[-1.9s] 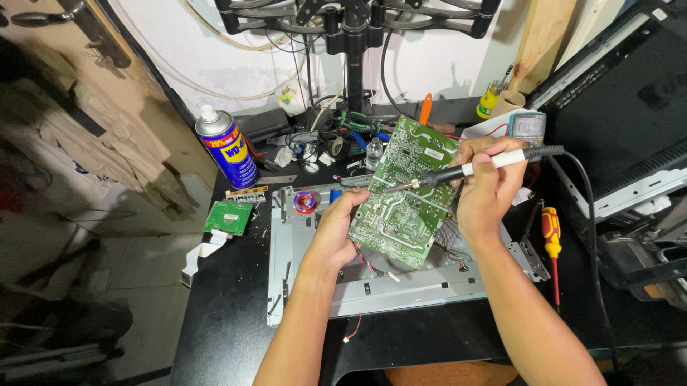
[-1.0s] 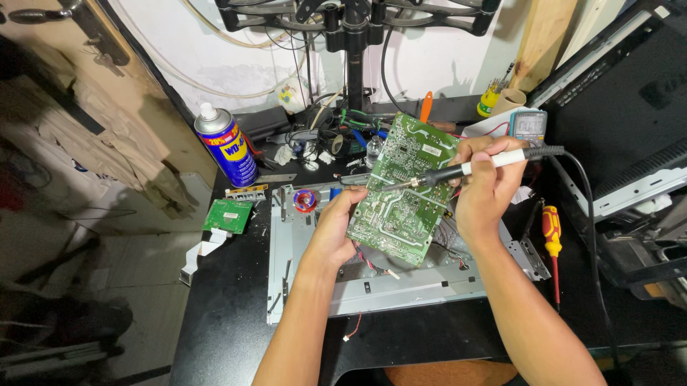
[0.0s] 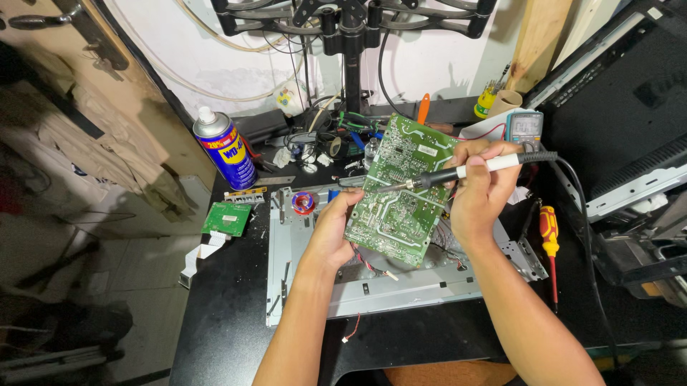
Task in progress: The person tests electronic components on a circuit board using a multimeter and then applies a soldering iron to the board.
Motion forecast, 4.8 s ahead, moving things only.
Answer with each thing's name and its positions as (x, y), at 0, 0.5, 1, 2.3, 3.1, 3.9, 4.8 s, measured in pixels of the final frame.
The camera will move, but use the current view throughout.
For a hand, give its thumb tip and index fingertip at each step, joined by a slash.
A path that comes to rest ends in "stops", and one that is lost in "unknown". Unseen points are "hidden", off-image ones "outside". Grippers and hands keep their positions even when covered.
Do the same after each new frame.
large green and orange circuit board: (401, 191) (401, 191) (402, 190) (382, 184) (390, 198) stops
black and white soldering iron: (457, 173) (457, 171) (458, 172) (465, 126) (466, 130) (450, 136) (435, 167)
red and blue solder wire spool: (303, 203) (303, 203) (303, 203) (303, 203) (303, 203) (311, 201) (317, 206)
left hand: (357, 193)/(366, 192) (356, 192)/(366, 192) (356, 191)/(367, 191) (349, 190)/(354, 174) (360, 209)/(363, 192) (319, 212)/(315, 184) (326, 207)/(324, 200)
right hand: (477, 157)/(486, 158) (475, 154)/(486, 155) (474, 155)/(485, 160) (457, 148)/(461, 131) (459, 149)/(461, 133) (450, 150)/(454, 131) (446, 157)/(440, 160)

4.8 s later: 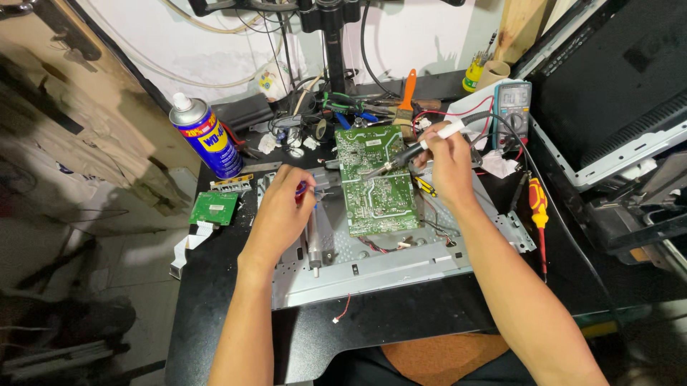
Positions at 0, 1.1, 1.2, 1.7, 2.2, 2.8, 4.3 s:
black and white soldering iron: (422, 145) (416, 114) (416, 111) (400, 134) stops
red and blue solder wire spool: (302, 192) (307, 195) (310, 191) (314, 196) stops
left hand: (311, 192)/(309, 185) (322, 194)/(322, 181) (324, 196)/(325, 181) (327, 201)/(329, 178) (328, 201)/(331, 180) stops
right hand: (432, 134)/(426, 138) (431, 101)/(419, 103) (425, 106)/(412, 105) (403, 125)/(404, 107) (400, 127)/(402, 111) (398, 129)/(395, 128) (398, 130)/(402, 111)

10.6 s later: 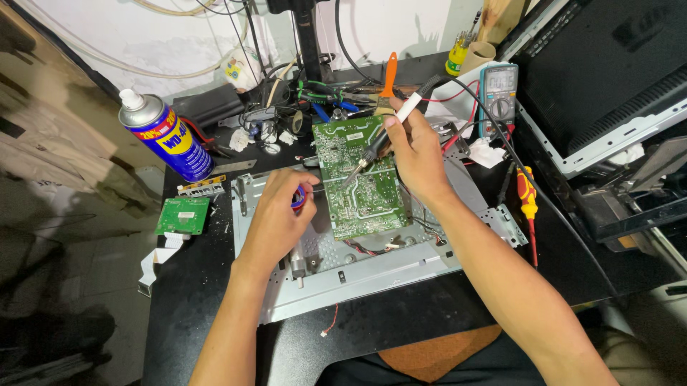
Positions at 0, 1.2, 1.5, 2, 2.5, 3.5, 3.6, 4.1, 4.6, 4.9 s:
large green and orange circuit board: (360, 177) (360, 177) (361, 178) (356, 175) (356, 173) (348, 152) (350, 147) (359, 136) stops
black and white soldering iron: (391, 128) (408, 112) (410, 115) (405, 115) (402, 114) (421, 119) (424, 103) (466, 100) (478, 104) (470, 102)
red and blue solder wire spool: (298, 197) (260, 205) (247, 204) stops
left hand: (312, 199)/(314, 181) (282, 199)/(274, 176) (327, 214)/(324, 188) (327, 222)/(323, 178) (323, 221)/(318, 172) (308, 200)/(296, 166) (308, 198)/(296, 166) (312, 203)/(300, 166) (312, 205)/(297, 163) (317, 209)/(305, 169)
right hand: (388, 120)/(386, 106) (381, 148)/(392, 128) (385, 153)/(394, 129) (377, 160)/(390, 134) (372, 153)/(386, 132) (385, 139)/(406, 124) (391, 135)/(413, 122) (411, 125)/(446, 123) (417, 128)/(455, 128) (413, 128)/(451, 123)

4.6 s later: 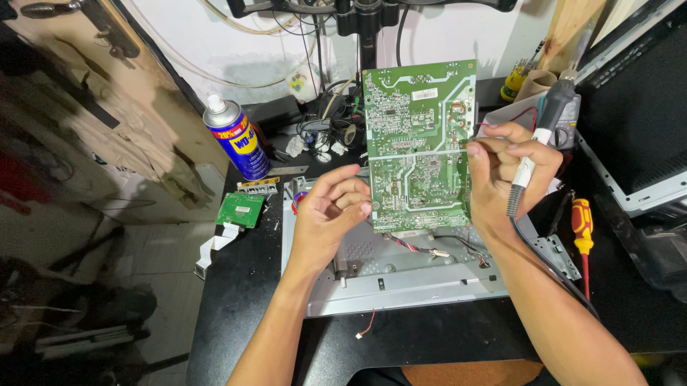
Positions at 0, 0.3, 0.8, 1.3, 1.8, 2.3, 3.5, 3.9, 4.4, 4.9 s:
large green and orange circuit board: (420, 148) (418, 152) (415, 154) (413, 156) (414, 155) (414, 154) (396, 158) (392, 157) (388, 159) (388, 166)
black and white soldering iron: (543, 130) (534, 126) (531, 126) (526, 130) (528, 130) (529, 130) (497, 143) (497, 148) (494, 150) (499, 156)
left hand: (366, 210)/(356, 170) (371, 214)/(363, 176) (370, 214)/(368, 179) (370, 213)/(368, 180) (369, 213)/(366, 179) (369, 212)/(367, 179) (383, 217)/(348, 165) (430, 235)/(349, 166) (435, 231)/(345, 170) (378, 210)/(362, 164)
right hand: (475, 147)/(516, 151) (470, 147)/(512, 145) (468, 148)/(509, 142) (465, 149)/(504, 144) (464, 150)/(502, 144) (467, 149)/(505, 142) (440, 168)/(474, 155) (435, 171)/(470, 159) (430, 173)/(467, 161) (425, 178)/(470, 169)

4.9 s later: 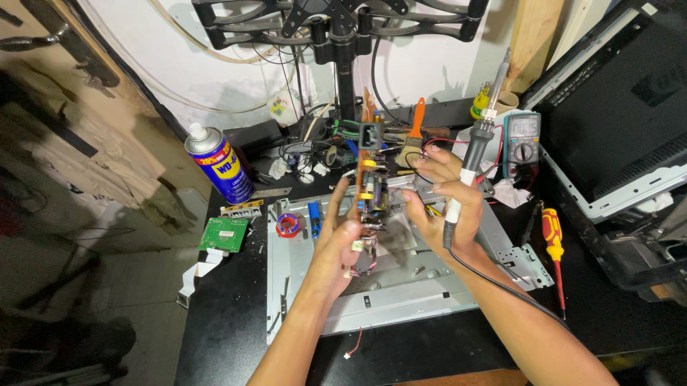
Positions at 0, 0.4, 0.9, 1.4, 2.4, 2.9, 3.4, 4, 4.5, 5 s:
large green and orange circuit board: (367, 182) (371, 177) (370, 179) (381, 175) (361, 178) (373, 189) (378, 186) (363, 188) (365, 187) (371, 188)
black and white soldering iron: (468, 170) (469, 166) (464, 165) (483, 147) (486, 148) (480, 153) (479, 155) (429, 176) (428, 170) (445, 161)
left hand: (358, 225)/(343, 181) (309, 213)/(360, 194) (323, 226)/(370, 207) (405, 248)/(329, 176) (342, 225)/(350, 190) (308, 212)/(382, 195) (313, 220)/(380, 199) (324, 222)/(364, 211) (320, 220)/(366, 208) (316, 223)/(373, 209)
right hand: (402, 193)/(442, 184) (403, 195)/(443, 179) (400, 194)/(439, 179) (433, 174)/(461, 161) (434, 176)/(464, 162) (428, 184)/(460, 167) (422, 186)/(460, 169) (374, 242)/(411, 192) (376, 236)/(408, 189) (396, 209)/(424, 177)

